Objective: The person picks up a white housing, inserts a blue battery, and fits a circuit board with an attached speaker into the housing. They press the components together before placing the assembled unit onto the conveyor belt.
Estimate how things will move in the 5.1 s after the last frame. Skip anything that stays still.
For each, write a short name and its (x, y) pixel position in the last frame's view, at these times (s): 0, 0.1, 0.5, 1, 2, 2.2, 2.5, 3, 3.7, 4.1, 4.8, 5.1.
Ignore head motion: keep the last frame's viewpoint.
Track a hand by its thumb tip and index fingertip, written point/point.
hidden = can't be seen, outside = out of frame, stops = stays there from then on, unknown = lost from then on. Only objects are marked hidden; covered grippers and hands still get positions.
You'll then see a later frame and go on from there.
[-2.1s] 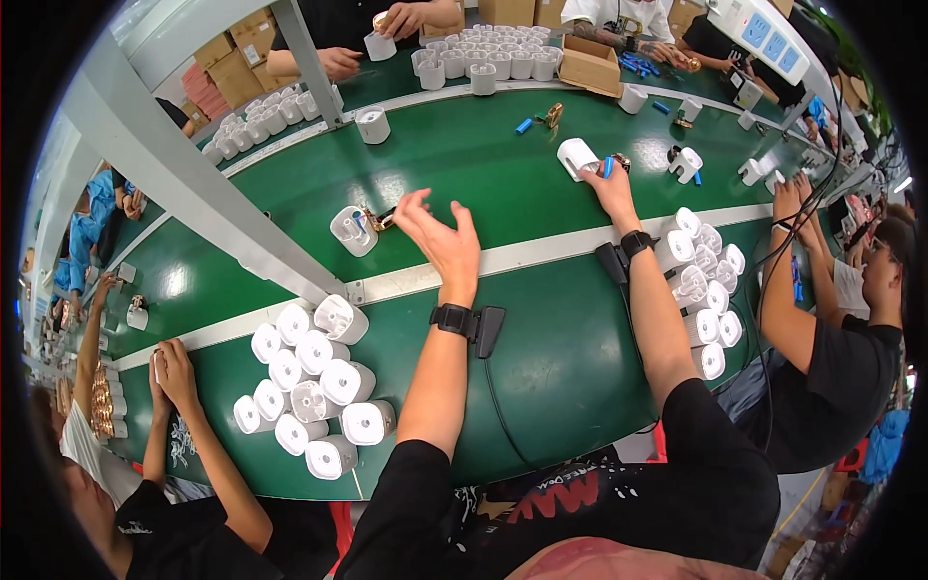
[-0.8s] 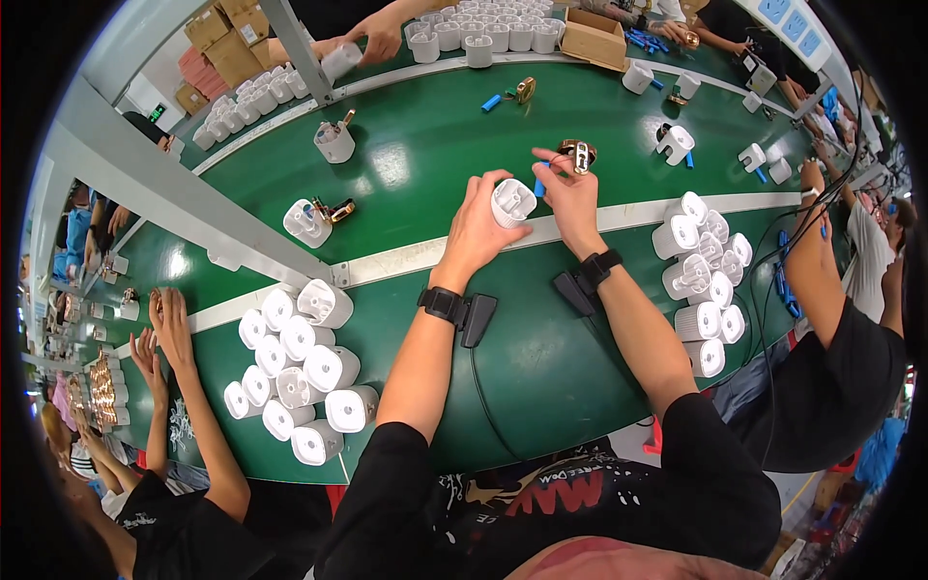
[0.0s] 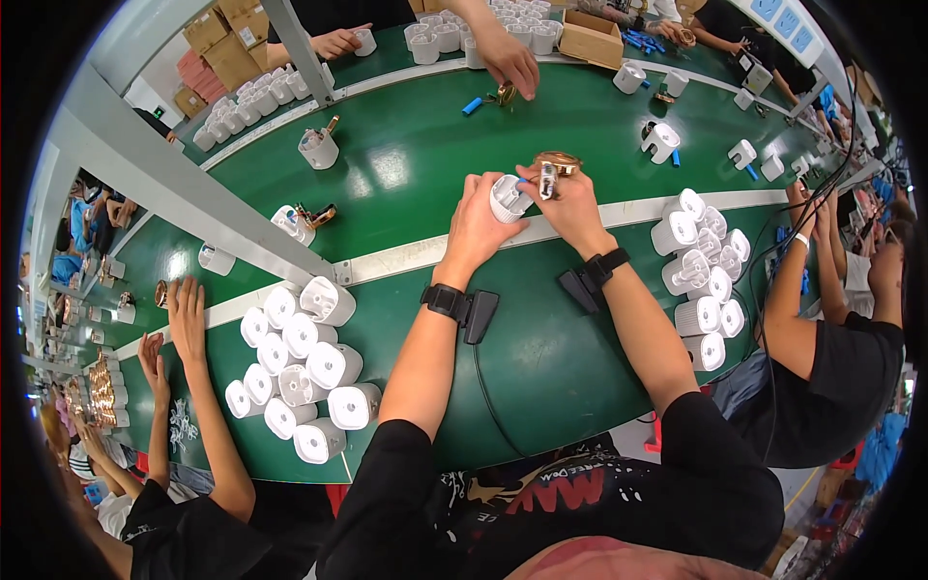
white plastic housing: (509, 199) (507, 196) (503, 196) (503, 196) (397, 186) (399, 184) (397, 188) (371, 200) stops
gold speaker assembly with blue battery: (551, 170) (547, 169) (535, 168) (532, 170) (418, 185) (418, 182) (409, 184) (366, 198) stops
white plastic housing: (661, 141) (661, 141) (661, 141) (661, 141) (661, 141) (661, 141) (661, 141) (639, 137) (589, 157) stops
gold speaker assembly with blue battery: (648, 130) (648, 130) (648, 130) (648, 130) (648, 130) (648, 130) (646, 126) (629, 151) (591, 145) (586, 152) (581, 135) (539, 135)
left hand: (523, 223)/(501, 179) (524, 224)/(501, 179) (522, 225)/(499, 180) (523, 224)/(501, 184) (414, 198)/(353, 186) (414, 195)/(348, 187) (409, 185)/(346, 183) (444, 183)/(394, 167) (458, 187)/(434, 166) (498, 200)/(487, 169) (521, 215)/(508, 159) (514, 213)/(488, 146)
right hand: (521, 185)/(523, 167) (519, 186)/(520, 169) (516, 182)/(512, 178) (510, 184)/(517, 189) (631, 164)/(638, 155) (631, 165)/(638, 153) (617, 171)/(625, 162) (603, 163)/(611, 156) (600, 164)/(604, 156) (580, 163)/(587, 167) (573, 149)/(573, 152) (539, 151)/(540, 158)

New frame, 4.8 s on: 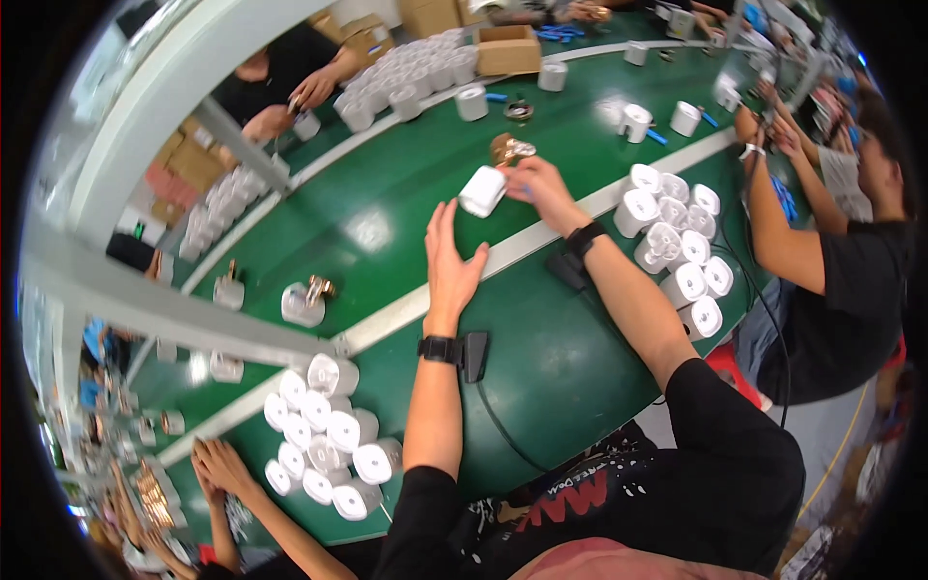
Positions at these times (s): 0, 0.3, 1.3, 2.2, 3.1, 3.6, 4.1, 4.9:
white plastic housing: (483, 191) (483, 191) (443, 238) (431, 246) (399, 266) (392, 263) (390, 253) (324, 289)
gold speaker assembly with blue battery: (510, 151) (473, 167) (496, 179) (460, 196) (430, 258) (432, 278) (436, 256) (350, 276)
gold speaker assembly with blue battery: (654, 135) (654, 135) (654, 135) (654, 135) (654, 135) (654, 135) (580, 141) (549, 160)
left hand: (478, 248)/(448, 202) (471, 249)/(424, 198) (475, 246)/(447, 213) (471, 245)/(444, 213) (453, 248)/(429, 218) (445, 249)/(418, 219) (440, 241)/(407, 218) (375, 267)/(327, 262)
right hand: (507, 168)/(509, 170) (474, 183)/(478, 189) (466, 192)/(462, 182) (463, 218)/(466, 209) (470, 256)/(434, 215) (503, 204)/(492, 169) (583, 147)/(597, 128) (547, 144)/(549, 146)

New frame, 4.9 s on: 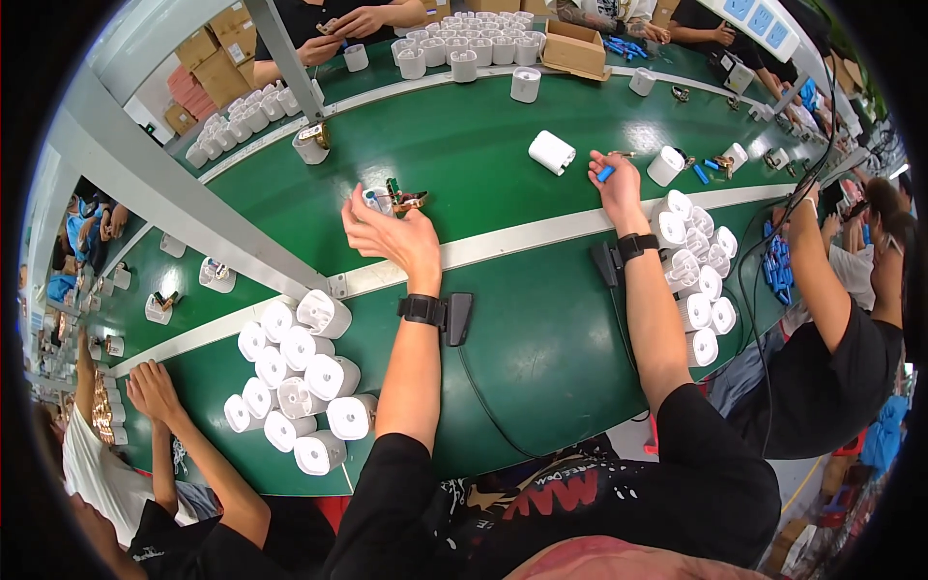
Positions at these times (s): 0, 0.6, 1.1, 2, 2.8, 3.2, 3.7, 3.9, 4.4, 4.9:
white plastic housing: (378, 203) (346, 219) stops
gold speaker assembly with blue battery: (406, 200) (374, 204) stops
white plastic housing: (551, 151) (551, 151) (562, 124) (526, 258) (487, 207) (499, 214) (509, 212) (504, 211) (502, 210) (498, 206)
gold speaker assembly with blue battery: (612, 162) (585, 145) (618, 131) (558, 157) (565, 171) (569, 150) (573, 162) (568, 164) (549, 176) (528, 176)
left hand: (401, 212)/(356, 191) (430, 204)/(398, 180) (437, 205)/(412, 180) (517, 229)/(508, 202) (500, 231)/(484, 185) (509, 239)/(490, 190) (521, 233)/(489, 192) (518, 231)/(478, 197) (517, 230)/(476, 195) unknown
right hand: (600, 150)/(600, 153) (558, 151)/(574, 160) (570, 124)/(594, 126) (547, 170)/(537, 178) (539, 176)/(522, 165) (522, 188)/(518, 166) (525, 188)/(522, 174) (521, 194)/(519, 178) (512, 209)/(507, 197) (497, 229)/(490, 192)

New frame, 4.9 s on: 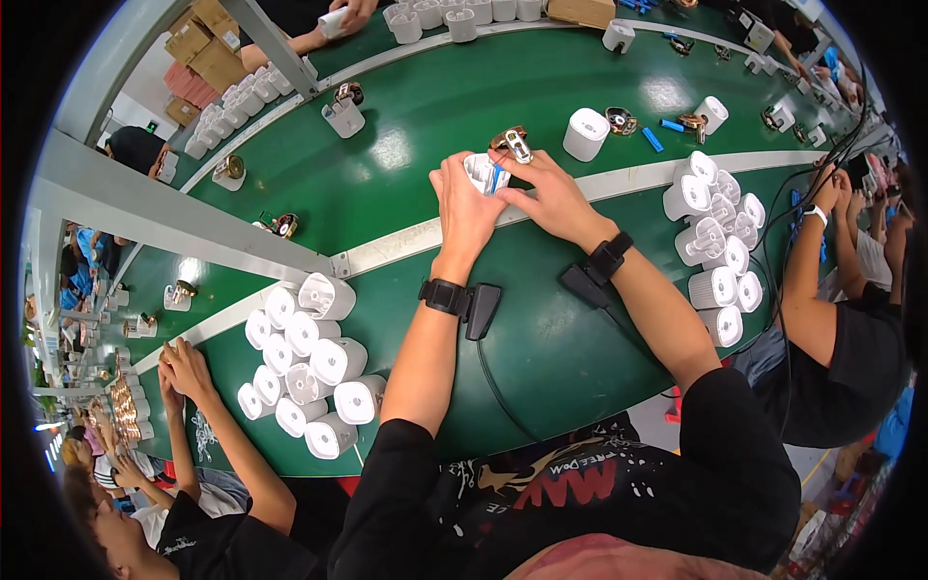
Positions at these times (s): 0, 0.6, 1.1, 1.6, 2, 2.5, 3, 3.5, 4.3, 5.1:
white plastic housing: (495, 174) (490, 169) (379, 173) (281, 218) stops
gold speaker assembly with blue battery: (512, 145) (544, 138) (413, 167) (302, 217) stops
white plastic housing: (586, 133) (586, 133) (586, 133) (586, 133) (512, 154) (486, 170) (500, 168) (496, 169) (484, 171) (467, 174)
gold speaker assembly with blue battery: (621, 122) (621, 122) (621, 122) (586, 127) (553, 128) (567, 119) (553, 136) (543, 141) (516, 163) (493, 164)
right hand: (500, 195)/(491, 155) (501, 182)/(502, 163) (626, 131)/(631, 127) (578, 139)/(579, 144) (541, 140)/(544, 146) (544, 133)/(542, 130) (521, 153)/(526, 145) (522, 159)/(532, 154) (505, 186)/(502, 175) (482, 185)/(483, 185)

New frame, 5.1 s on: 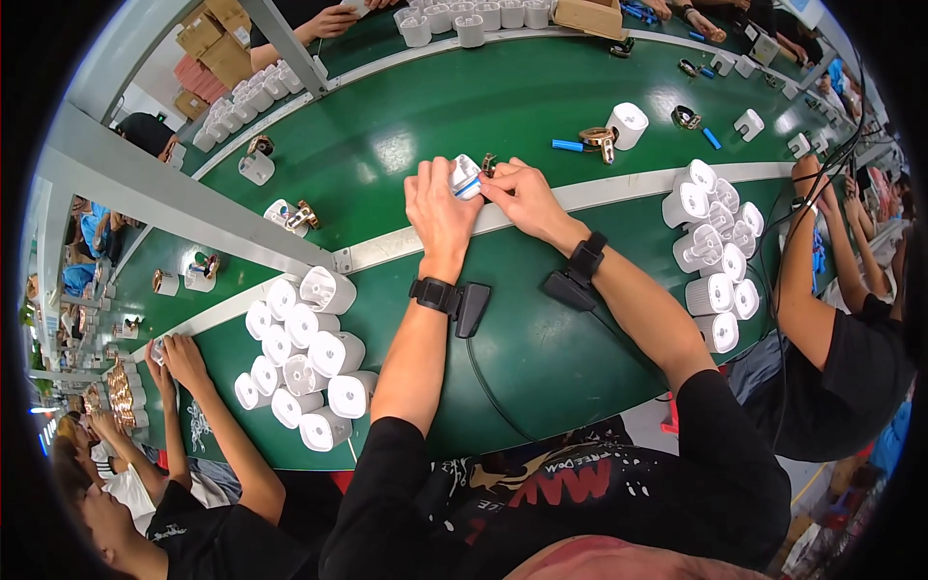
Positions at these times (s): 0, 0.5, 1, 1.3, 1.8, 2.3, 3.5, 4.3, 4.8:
white plastic housing: (465, 177) (391, 168) (370, 179) stops
gold speaker assembly with blue battery: (487, 167) (415, 140) (394, 143) stops
white plastic housing: (626, 125) (626, 125) (626, 125) (605, 123) (569, 137) (503, 162) (500, 186) (491, 183) (468, 171)
gold speaker assembly with blue battery: (596, 139) (576, 143) (610, 95) (581, 123) (552, 132) (503, 138) (546, 150) (530, 188) (512, 174)
left hand: (475, 187)/(451, 170) (414, 172)/(370, 168) (436, 170)/(399, 145) (438, 171)/(408, 147) (478, 176)/(459, 149) (517, 177)/(495, 148) (515, 213)/(509, 166) (505, 215)/(501, 155) (489, 202)/(479, 149)
right hand: (483, 188)/(484, 188) (553, 146)/(556, 138) (623, 97)/(627, 93) (609, 110)/(615, 105) (579, 118)/(576, 115) (535, 142)/(514, 145) (527, 151)/(520, 140) (531, 160)/(534, 152) (529, 169)/(527, 166)

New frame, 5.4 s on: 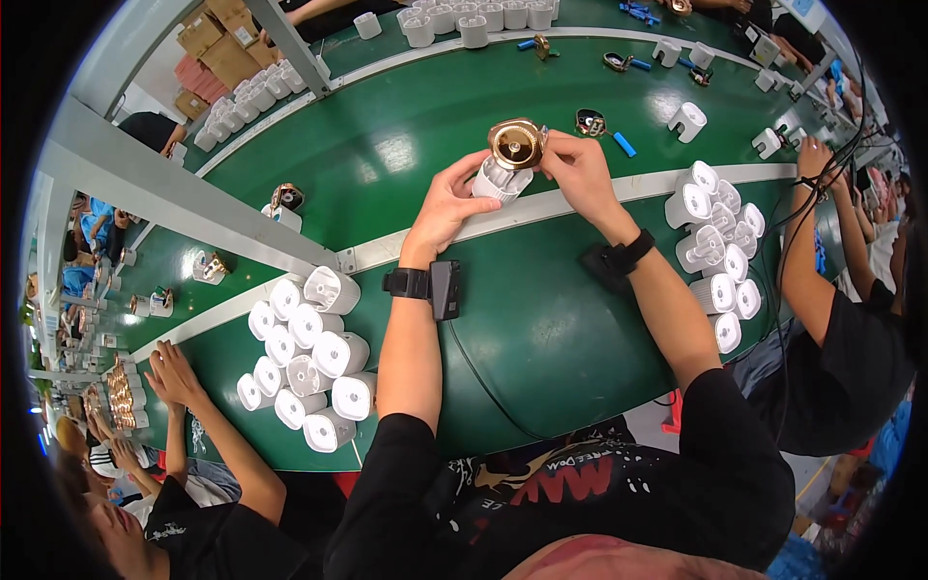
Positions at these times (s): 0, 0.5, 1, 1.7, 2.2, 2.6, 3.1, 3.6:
white plastic housing: (500, 181) (502, 183) (502, 184) (400, 165) (381, 168) (367, 176) (351, 186) (351, 186)
gold speaker assembly with blue battery: (516, 145) (506, 154) (506, 154) (406, 139) (384, 146) (368, 152) (350, 160) (350, 160)
white plastic housing: (687, 120) (687, 120) (687, 120) (687, 120) (687, 120) (633, 120) (589, 120) (462, 157)
gold speaker assembly with blue battery: (592, 125) (592, 125) (592, 125) (557, 130) (620, 99) (698, 130) (623, 135) (509, 157)
left hand: (503, 206)/(496, 152) (505, 205)/(495, 155) (506, 199)/(496, 152) (421, 174)/(381, 161) (406, 166)/(342, 168) (391, 162)/(343, 171) (441, 160)/(391, 140) (507, 176)/(476, 130)
right hand: (535, 155)/(532, 165) (527, 157)/(530, 165) (525, 160)/(528, 170) (581, 151)/(585, 141) (610, 108)/(602, 96) (649, 107)/(668, 104) (607, 115)/(602, 123) (523, 152)/(506, 162)

